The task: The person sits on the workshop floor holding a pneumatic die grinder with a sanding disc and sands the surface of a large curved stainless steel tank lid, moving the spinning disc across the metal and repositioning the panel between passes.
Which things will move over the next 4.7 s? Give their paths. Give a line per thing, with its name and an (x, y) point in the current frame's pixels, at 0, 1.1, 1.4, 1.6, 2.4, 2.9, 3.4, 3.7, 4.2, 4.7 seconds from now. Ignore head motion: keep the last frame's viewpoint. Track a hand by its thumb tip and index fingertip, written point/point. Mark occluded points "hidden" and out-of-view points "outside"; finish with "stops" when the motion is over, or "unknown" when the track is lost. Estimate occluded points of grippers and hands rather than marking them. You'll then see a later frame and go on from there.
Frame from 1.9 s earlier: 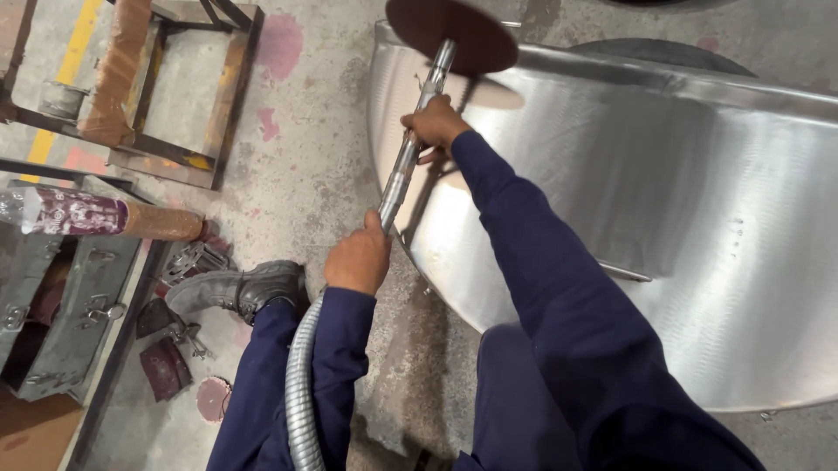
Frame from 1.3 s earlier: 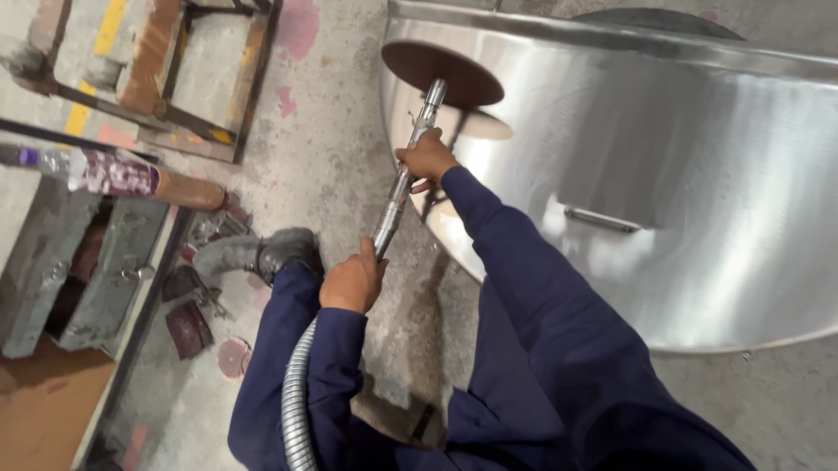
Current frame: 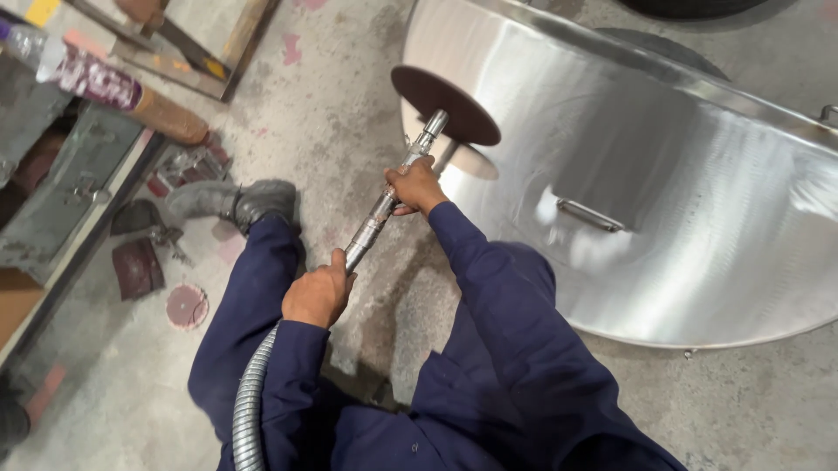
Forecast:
flexible-shaft grinder with sanding disc: (384, 209) (428, 147) (372, 207) (345, 235) (319, 251) (395, 138) (462, 84) (414, 144) (322, 265) (308, 271)
left hand: (355, 277)/(335, 264) (396, 206)/(381, 193) (340, 275)/(325, 257) (314, 308)/(297, 296) (285, 323)/(269, 312) (356, 210)/(347, 199) (414, 146)/(409, 138) (363, 211)/(359, 203) (285, 341)/(273, 325) (275, 344)/(269, 328)
right hand: (387, 170)/(417, 163) (432, 113)/(458, 111) (374, 170)/(404, 162) (344, 201)/(386, 185) (318, 216)/(357, 202) (396, 103)/(410, 114) (468, 49)/(467, 63) (419, 108)/(426, 121) (319, 234)/(343, 227) (301, 241)/(328, 234)

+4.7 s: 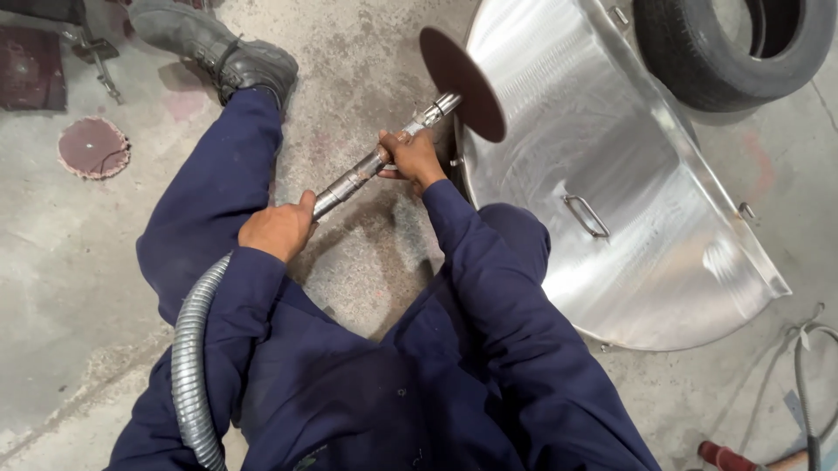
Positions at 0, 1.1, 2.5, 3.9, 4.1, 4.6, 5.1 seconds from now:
flexible-shaft grinder with sanding disc: (372, 164) (380, 158) (468, 108) (357, 173) (356, 165) (351, 142) (346, 184)
left hand: (309, 222)/(304, 203) (304, 209)/(306, 196) (409, 161)/(401, 136) (302, 230)/(289, 210) (305, 222)/(289, 209) (308, 205)/(290, 192) (293, 239)/(280, 226)
right hand: (380, 130)/(400, 138) (389, 132)/(414, 135) (484, 78)/(497, 85) (369, 146)/(382, 154) (366, 133)/(382, 142) (357, 107)/(395, 106) (358, 150)/(377, 157)

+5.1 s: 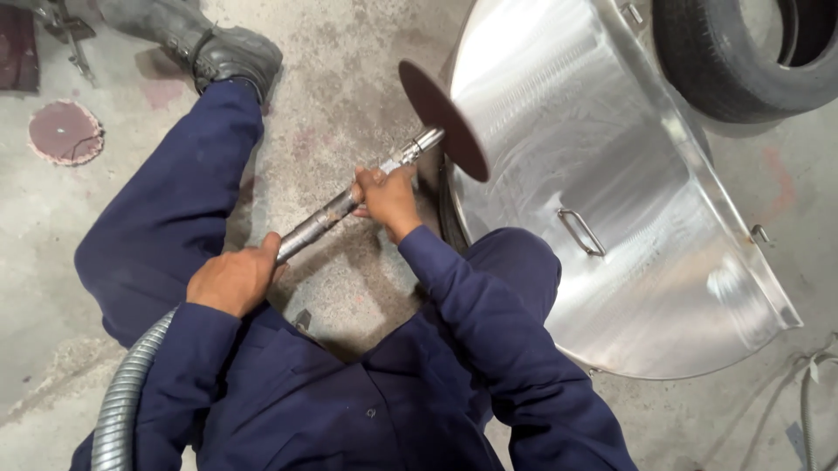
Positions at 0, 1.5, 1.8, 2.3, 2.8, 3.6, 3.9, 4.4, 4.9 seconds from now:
flexible-shaft grinder with sanding disc: (343, 204) (388, 153) (477, 104) (542, 96) (474, 139) (383, 189) (443, 159) (558, 82) (531, 102)
left hand: (280, 264)/(267, 247) (327, 215)/(308, 195) (403, 158)/(395, 143) (484, 134)/(482, 124) (415, 194)/(404, 167) (322, 250)/(299, 230) (391, 215)/(375, 190) (503, 117)/(496, 115) (473, 149)/(464, 132)
right hand: (358, 167)/(379, 172) (407, 114)/(440, 118) (496, 70)/(492, 81) (561, 76)/(554, 81) (493, 101)/(508, 110) (409, 148)/(441, 161) (469, 120)/(491, 134) (578, 50)/(589, 66) (548, 68)/(544, 82)

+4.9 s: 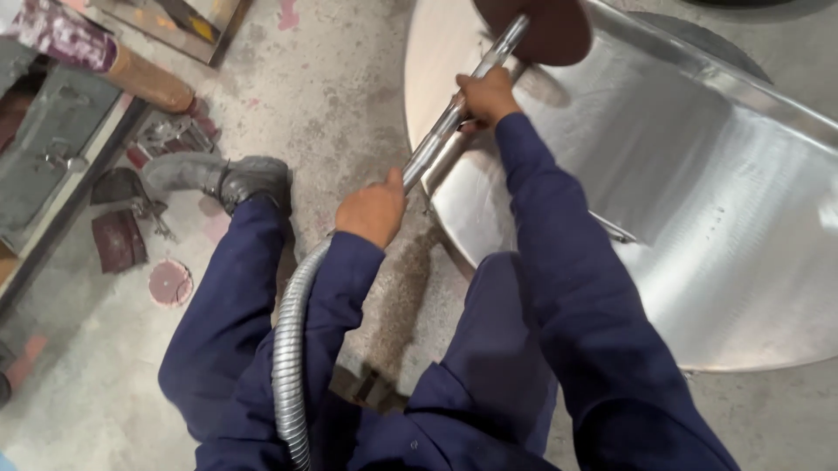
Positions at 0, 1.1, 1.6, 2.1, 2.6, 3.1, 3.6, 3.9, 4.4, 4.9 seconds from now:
flexible-shaft grinder with sanding disc: (449, 120) (305, 242) (393, 113) (467, 29) (340, 188) (275, 256) (313, 214) (403, 118) (473, 66) (386, 196)
left hand: (404, 199)/(389, 187) (261, 321)/(245, 308) (331, 191)/(330, 163) (397, 133)/(395, 81) (281, 269)/(285, 246) (218, 336)/(221, 314) (258, 297)/(258, 260) (346, 200)/(341, 188) (412, 138)/(413, 109) (334, 273)/(333, 238)
right hand: (457, 74)/(466, 86) (309, 196)/(357, 180) (407, 61)/(421, 63) outside (346, 143)/(358, 152) (276, 215)/(327, 196) (321, 165)/(356, 159) (412, 74)/(427, 82) (485, 22)/(492, 33) (396, 147)/(446, 138)

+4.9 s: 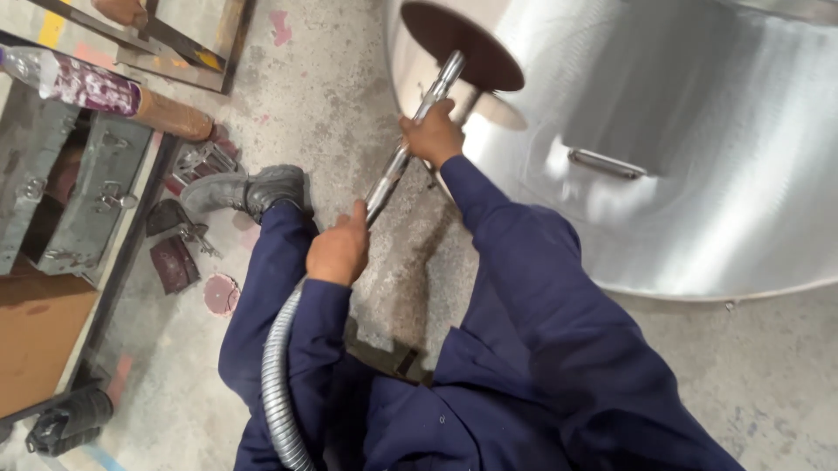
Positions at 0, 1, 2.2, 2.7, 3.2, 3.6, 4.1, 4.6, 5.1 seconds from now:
flexible-shaft grinder with sanding disc: (399, 161) (345, 242) (457, 65) (354, 212) (322, 259) (316, 259) (326, 211) (429, 56) (447, 46)
left hand: (365, 235)/(359, 204) (321, 312)/(309, 288) (409, 134)/(410, 110) (323, 280)/(316, 257) (300, 329)/(288, 308) (292, 332)/(280, 312) (293, 285)/(290, 268) (381, 126)/(381, 102) (394, 124)/(394, 95)
right hand: (401, 117)/(446, 101) (346, 201)/(398, 178) (470, 14)/(506, 7) (358, 164)/(408, 144) (323, 210)/(376, 182) (315, 214)/(359, 193) (327, 165)/(378, 141) (439, 9)/(456, 13) outside

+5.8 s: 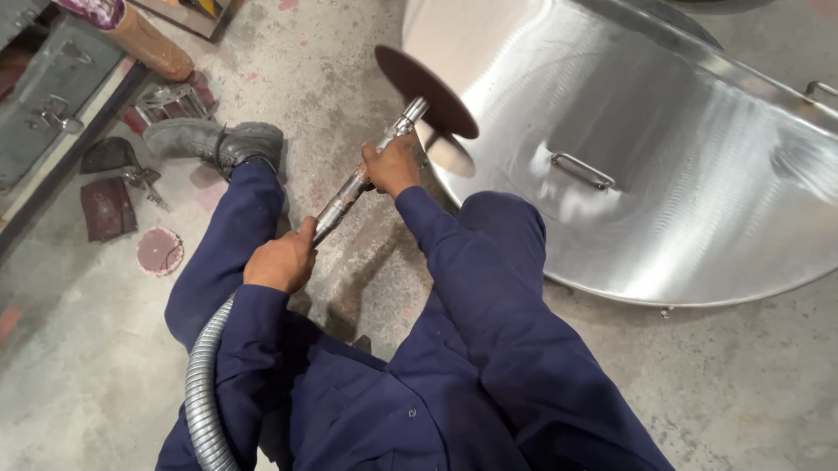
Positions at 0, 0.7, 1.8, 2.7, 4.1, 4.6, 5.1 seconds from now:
flexible-shaft grinder with sanding disc: (355, 186) (370, 171) (488, 68) (333, 219) (503, 46) (465, 89) (360, 162)
left hand: (313, 251)/(307, 230) (316, 231)/(316, 212) (437, 113)/(446, 85) (297, 281)/(290, 250) (453, 90)/(460, 51) (408, 141)/(420, 107) (317, 229)/(310, 190)
right hand: (365, 141)/(405, 139) (378, 128)/(419, 127) (501, 35)/(523, 40) (344, 177)/(390, 170) (506, 33)/(503, 43) (479, 53)/(504, 61) (377, 118)/(416, 123)

